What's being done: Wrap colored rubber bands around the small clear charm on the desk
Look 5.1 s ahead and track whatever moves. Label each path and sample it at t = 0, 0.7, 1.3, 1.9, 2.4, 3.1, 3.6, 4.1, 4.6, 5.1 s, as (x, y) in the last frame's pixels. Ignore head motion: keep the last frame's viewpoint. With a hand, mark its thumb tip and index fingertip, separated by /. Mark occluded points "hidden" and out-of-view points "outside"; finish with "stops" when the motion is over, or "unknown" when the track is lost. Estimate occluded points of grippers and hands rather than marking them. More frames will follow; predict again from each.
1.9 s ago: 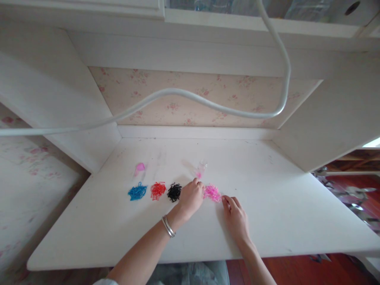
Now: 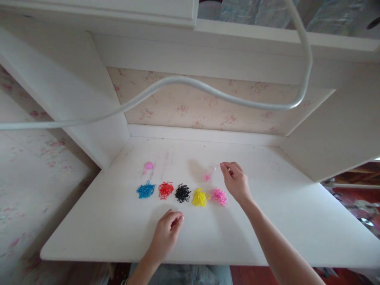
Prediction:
pink rubber band: hidden hidden (211, 198) (218, 193) (216, 163) hidden hidden hidden hidden hidden
pink rubber band: hidden hidden hidden hidden hidden hidden (215, 192) (214, 190) (213, 161) (212, 162)
left hand: (183, 217)/(187, 219) (183, 217)/(188, 220) (185, 219)/(189, 221) (186, 219)/(190, 221) (184, 219)/(189, 222) (201, 212)/(204, 213) (212, 198)/(213, 200) (211, 198)/(214, 199) (216, 159)/(213, 161) (213, 161)/(212, 161)
right hand: (224, 166)/(220, 167) (222, 178)/(219, 179) (213, 201)/(210, 200) (221, 194)/(217, 195) (218, 163)/(216, 163) (229, 193)/(225, 193) (225, 206)/(222, 200) (227, 206)/(222, 203) stops

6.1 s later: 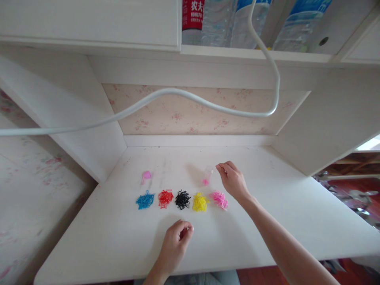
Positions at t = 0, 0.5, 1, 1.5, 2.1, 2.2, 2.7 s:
left hand: (192, 227)/(193, 232) (192, 227)/(194, 234) (212, 217)/(212, 219) (214, 207)/(217, 206) (216, 206)/(218, 206) (215, 208)/(218, 206) (212, 206)/(214, 204)
right hand: (219, 167)/(216, 168) (216, 166)/(213, 166) (226, 209)/(224, 207) (227, 210)/(224, 208) (227, 210)/(224, 209) (227, 210)/(224, 209) (230, 208)/(226, 208)

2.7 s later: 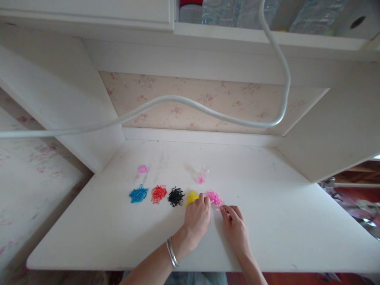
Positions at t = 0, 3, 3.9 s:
left hand: (204, 206)/(207, 204) (200, 224)/(203, 226) (204, 200)/(205, 201)
right hand: (223, 209)/(220, 209) (224, 185)/(222, 186) (226, 206)/(223, 204)

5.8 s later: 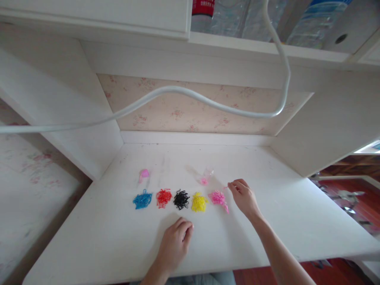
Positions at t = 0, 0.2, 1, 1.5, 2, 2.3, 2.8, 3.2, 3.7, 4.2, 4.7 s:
pink rubber band: (227, 185) (224, 185) (213, 166) (214, 177) (215, 186) (218, 185) (219, 171) (211, 167) hidden hidden hidden
left hand: (191, 228)/(194, 232) (191, 227)/(194, 232) (189, 230)/(195, 234) (190, 230)/(195, 234) (192, 230)/(196, 234) (195, 227)/(199, 231) (213, 206)/(215, 205) (211, 205)/(214, 206) (217, 206)/(215, 205) (215, 203)/(217, 202) (216, 205)/(220, 204)
right hand: (230, 183)/(229, 188) (226, 184)/(226, 189) (216, 166)/(213, 166) (224, 173)/(220, 173) (220, 188)/(215, 188) (221, 186)/(218, 187) (223, 170)/(219, 170) (215, 166)/(212, 166) (228, 183)/(224, 182) (230, 213)/(226, 208) (232, 212)/(228, 211)

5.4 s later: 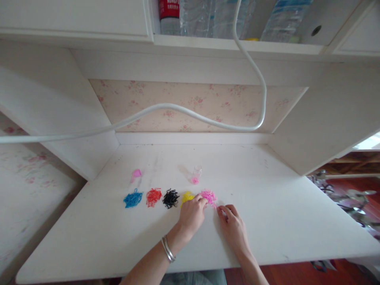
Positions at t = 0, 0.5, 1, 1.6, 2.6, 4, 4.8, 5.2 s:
pink rubber band: (206, 201) (205, 205) (202, 203) (203, 201) (198, 171) hidden hidden hidden
pink rubber band: (217, 208) (217, 209) (217, 207) (218, 206) (219, 206) (220, 210) (222, 204) (200, 167)
left hand: (206, 206)/(207, 206) (202, 211)/(205, 213) (197, 210)/(202, 210) (201, 206)/(203, 207) (194, 173)/(200, 171) (200, 228)/(202, 230) (200, 224)/(203, 225) (197, 228)/(201, 229)
right hand: (219, 210)/(217, 209) (220, 210)/(217, 209) (221, 209)/(218, 209) (221, 209)/(219, 209) (222, 207)/(219, 208) (222, 214)/(220, 213) (224, 207)/(222, 202) (204, 169)/(201, 168)

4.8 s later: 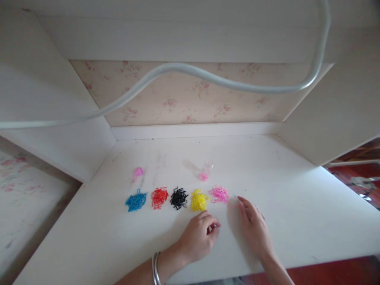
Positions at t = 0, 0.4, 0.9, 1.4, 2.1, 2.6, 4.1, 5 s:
pink rubber band: (239, 201) (214, 162) (208, 159) hidden hidden hidden hidden hidden
pink rubber band: hidden hidden hidden hidden (215, 206) (215, 198) (209, 163) hidden
pink rubber band: hidden hidden hidden hidden hidden (228, 201) (225, 202) (225, 176)
left hand: (217, 227)/(222, 229) (215, 233)/(219, 234) (216, 240)/(219, 238) (216, 238)/(219, 235) (214, 214)/(217, 212) (211, 206)/(214, 207) (207, 164)/(212, 164) (205, 218)/(209, 216)
right hand: (242, 205)/(238, 200) (221, 165)/(215, 163) (212, 161)/(207, 160) (226, 173)/(221, 171) (234, 202)/(229, 198) (231, 203)/(227, 201) (229, 205)/(225, 201) (231, 179)/(227, 174)

